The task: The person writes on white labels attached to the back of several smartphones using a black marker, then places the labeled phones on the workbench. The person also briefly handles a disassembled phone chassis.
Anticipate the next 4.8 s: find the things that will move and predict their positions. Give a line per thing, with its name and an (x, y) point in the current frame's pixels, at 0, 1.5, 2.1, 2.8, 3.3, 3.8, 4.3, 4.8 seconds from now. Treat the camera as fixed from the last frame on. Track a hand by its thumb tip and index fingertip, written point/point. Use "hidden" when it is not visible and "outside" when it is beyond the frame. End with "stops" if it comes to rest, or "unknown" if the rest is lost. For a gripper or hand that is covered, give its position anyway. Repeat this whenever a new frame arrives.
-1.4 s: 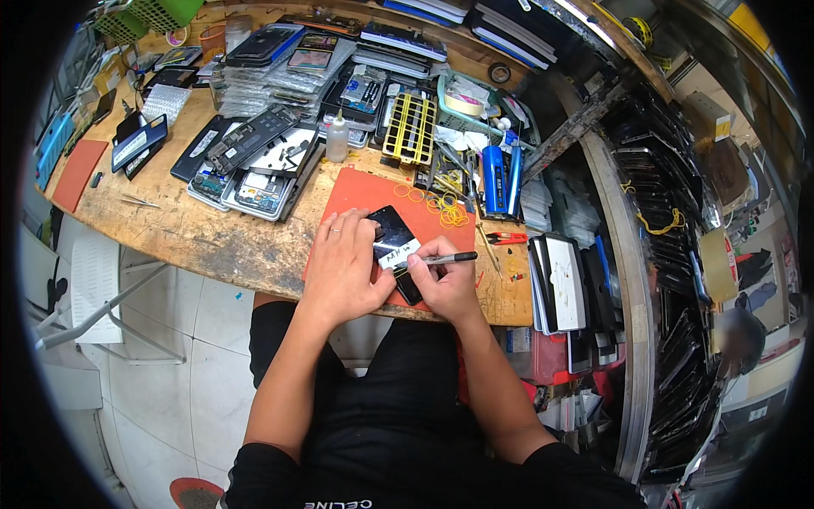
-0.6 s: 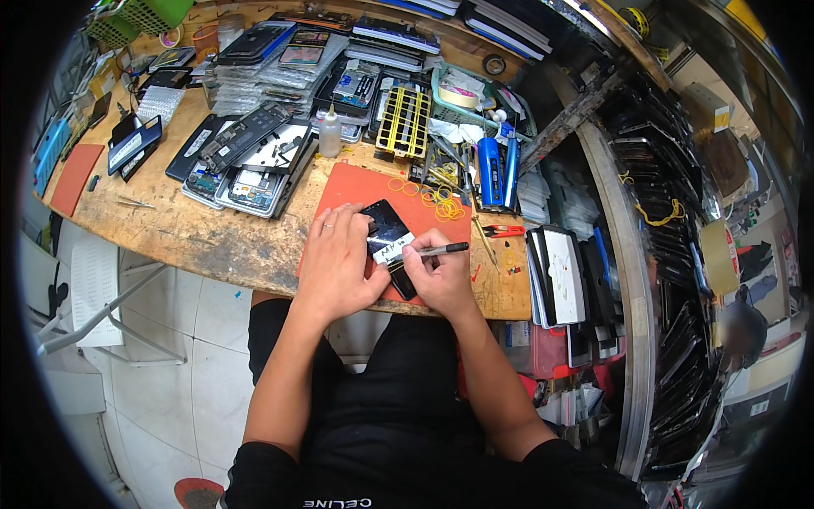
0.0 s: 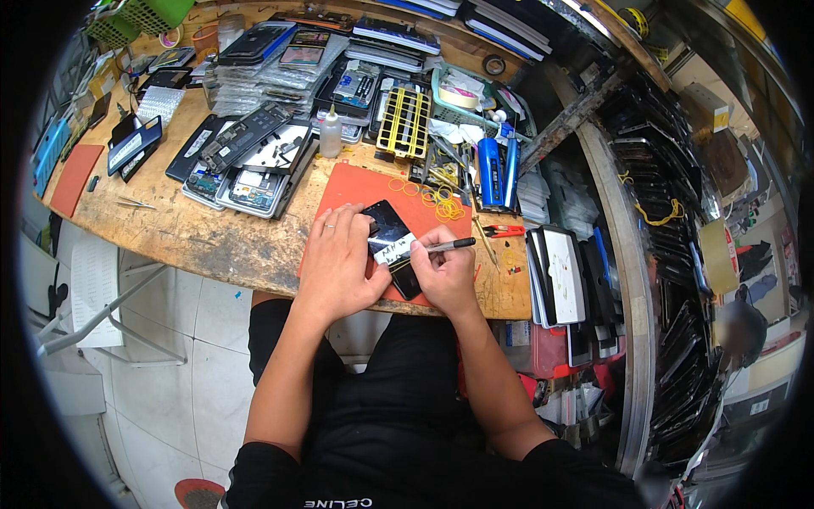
black marker pen: (443, 247) (452, 242) (452, 240) (453, 240) (459, 239) (462, 240) (425, 236) (363, 192)
right hand: (412, 242)/(418, 251) (420, 234)/(424, 241) (423, 233)/(428, 241) (425, 232)/(430, 240) (430, 230)/(433, 238) (432, 226)/(436, 232) (387, 233)/(393, 236) (350, 206)/(367, 207)

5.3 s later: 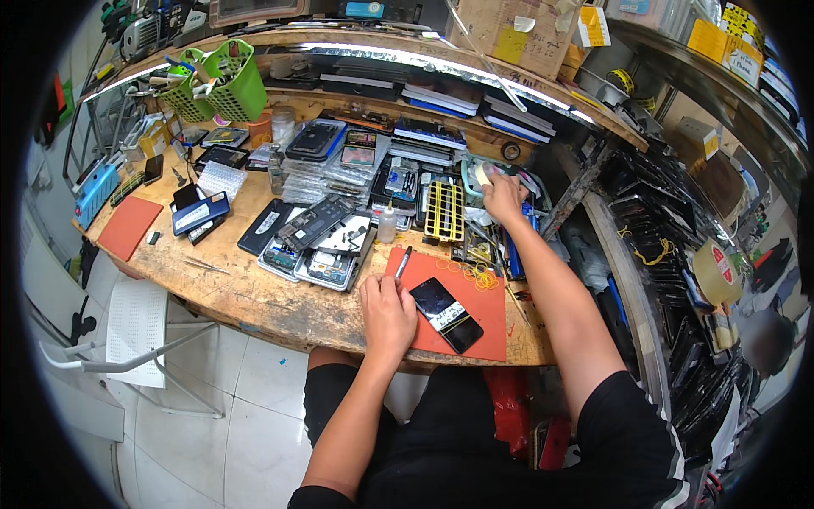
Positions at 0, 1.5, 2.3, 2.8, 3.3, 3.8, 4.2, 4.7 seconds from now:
roll of masking tape: (485, 176) (452, 244) (439, 250) (450, 290) (434, 244) (440, 250) (499, 147) (489, 174)
strip of masking tape: hidden hidden hidden hidden (418, 248) (419, 251) (447, 368) (467, 354)
left hand: (403, 291)/(398, 285) (433, 253)/(430, 248) (423, 255)/(416, 221) (448, 275)/(455, 270) (408, 238)/(405, 242) (392, 237)/(391, 245) (428, 329)/(423, 329) (437, 360)/(428, 369)
right hand: (486, 188)/(486, 179) (447, 264)/(449, 257) (441, 271)/(443, 255) (464, 257)/(456, 250) (437, 262)/(445, 262) (451, 260)/(454, 262) (515, 152)/(518, 142) (475, 344)/(471, 342)

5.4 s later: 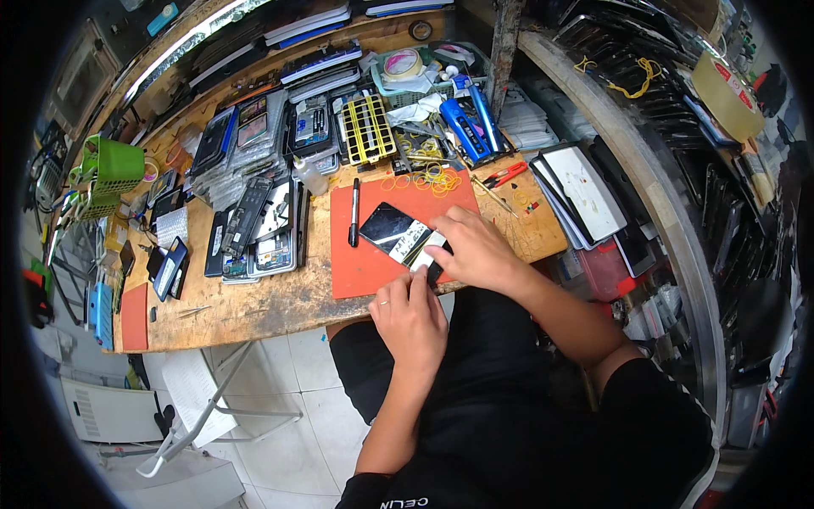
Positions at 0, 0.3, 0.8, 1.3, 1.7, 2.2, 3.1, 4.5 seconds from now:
black smartphone with white labels: (407, 242) (389, 260) (344, 287) (372, 284) (375, 282) (377, 274) (406, 237) (405, 243)
black marker pen: (355, 213) (355, 213) (355, 213) (355, 213) (355, 213) (355, 213) (355, 213) (437, 228)
strip of masking tape: (427, 252) (423, 267) (384, 266) (428, 278) hidden hidden (436, 242) (421, 261)
left hand: (429, 289)/(421, 269) (416, 290)/(399, 273) (346, 307)/(325, 277) (377, 309)/(353, 273) (381, 305)/(358, 266) (378, 305)/(353, 256) (364, 279)/(359, 255) (434, 291)/(408, 285)
right hand: (436, 241)/(438, 227) (429, 273)/(425, 259) (418, 329)/(416, 323) (436, 301)/(420, 284) (441, 300)/(427, 273) (445, 312)/(436, 282) (448, 253)/(437, 252) (424, 221)/(419, 197)

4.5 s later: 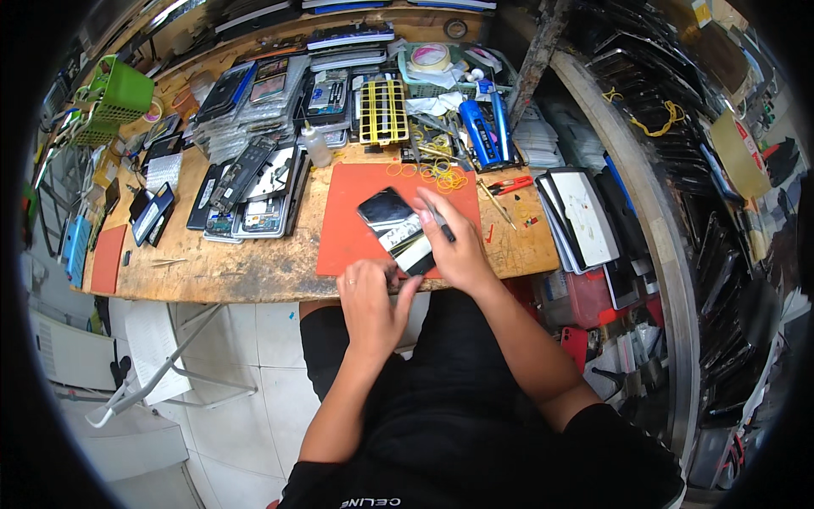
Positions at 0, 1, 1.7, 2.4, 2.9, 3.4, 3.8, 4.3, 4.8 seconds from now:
black marker pen: (439, 221) (444, 233) (451, 233) (451, 231) (451, 225) (458, 243) (464, 261) (444, 211) (445, 214)
left hand: (420, 286)/(395, 275) (417, 269)/(384, 237) (420, 272)/(386, 245) (419, 268)/(385, 241) (404, 255)/(400, 241) (377, 251)/(358, 222) (433, 285)/(425, 287) (424, 264)/(383, 241) (422, 267)/(386, 248)
right hand: (423, 213)/(422, 189) (417, 250)/(418, 246) (420, 246)/(423, 245) (423, 243)/(425, 243) (425, 240)/(427, 230) (399, 246)/(399, 240) (426, 287)/(425, 283) (417, 230)/(421, 227) (419, 234)/(423, 234)

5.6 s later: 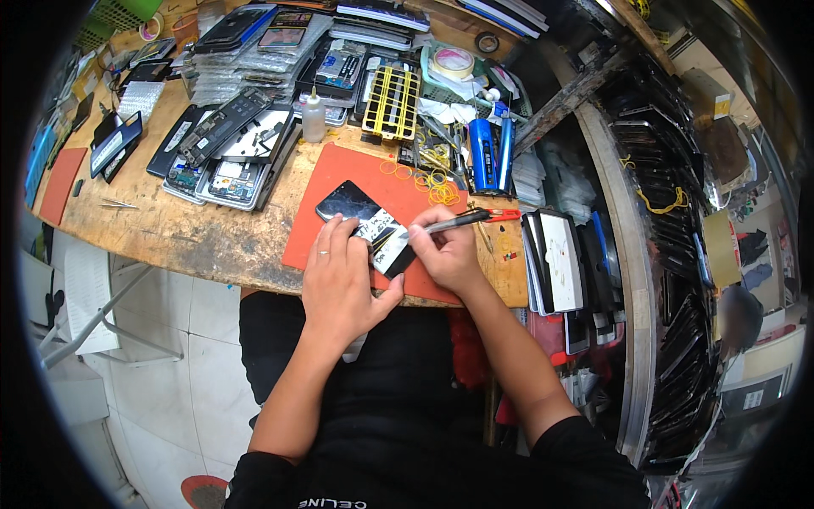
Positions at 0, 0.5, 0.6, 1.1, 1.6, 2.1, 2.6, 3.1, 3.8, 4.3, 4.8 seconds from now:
black marker pen: (450, 223) (435, 226) (435, 226) (439, 222) (441, 221) (445, 231) (444, 238) (430, 251) (433, 251) (431, 255) (439, 243)
right hand: (409, 228)/(412, 230) (396, 235)/(398, 233) (397, 235)/(399, 233) (402, 229)/(404, 231) (402, 231)/(405, 232) (404, 236)/(408, 232) (404, 235)/(409, 237) (393, 257)/(398, 255) (395, 254)/(400, 253) (396, 256)/(402, 255) (401, 245)/(407, 248)

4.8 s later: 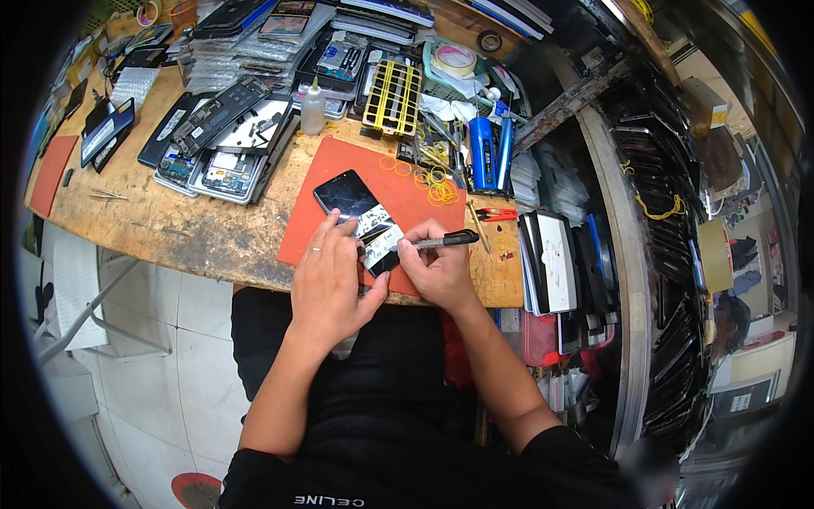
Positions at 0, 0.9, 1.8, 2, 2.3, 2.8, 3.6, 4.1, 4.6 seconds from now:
black smartphone with white labels: (365, 221) (365, 222) (366, 222) (362, 222) (362, 222) (362, 222) (362, 222) (362, 222) (344, 211)
black marker pen: (438, 242) (444, 239) (449, 240) (458, 236) (440, 255) (380, 243) hidden hidden hidden
strip of masking tape: (382, 247) (383, 246) (382, 247) (383, 245) (383, 245) (383, 245) (383, 245) (383, 245) (374, 220)
left hand: (380, 273)/(357, 247) (380, 275)/(357, 245) (381, 273)/(357, 244) (358, 257)/(348, 248) (361, 263)/(363, 244) (342, 260)/(344, 249) unknown
right hand: (399, 243)/(405, 245) (404, 237)/(408, 240) (409, 236)/(414, 239) (421, 227)/(426, 226) (398, 256)/(403, 252) (348, 254)/(356, 254) (451, 232)/(455, 236) (446, 234)/(449, 234) (413, 174)/(414, 172)

